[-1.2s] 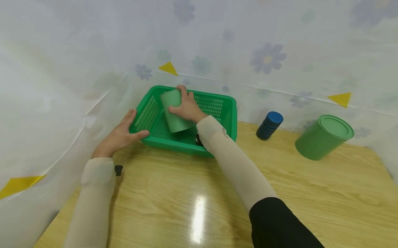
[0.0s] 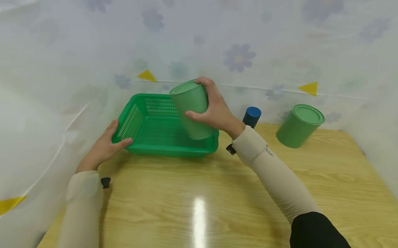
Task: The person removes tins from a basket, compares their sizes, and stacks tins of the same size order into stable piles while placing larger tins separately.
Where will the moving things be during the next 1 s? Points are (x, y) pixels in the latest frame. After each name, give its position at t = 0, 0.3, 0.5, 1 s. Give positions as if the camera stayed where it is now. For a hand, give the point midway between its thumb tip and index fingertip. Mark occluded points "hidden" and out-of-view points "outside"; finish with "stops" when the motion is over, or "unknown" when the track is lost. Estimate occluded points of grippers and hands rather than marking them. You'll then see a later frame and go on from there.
large green tin: (193, 110) (220, 118) (236, 123) (274, 134)
right hand: (193, 96) (222, 108) (240, 117) (280, 134)

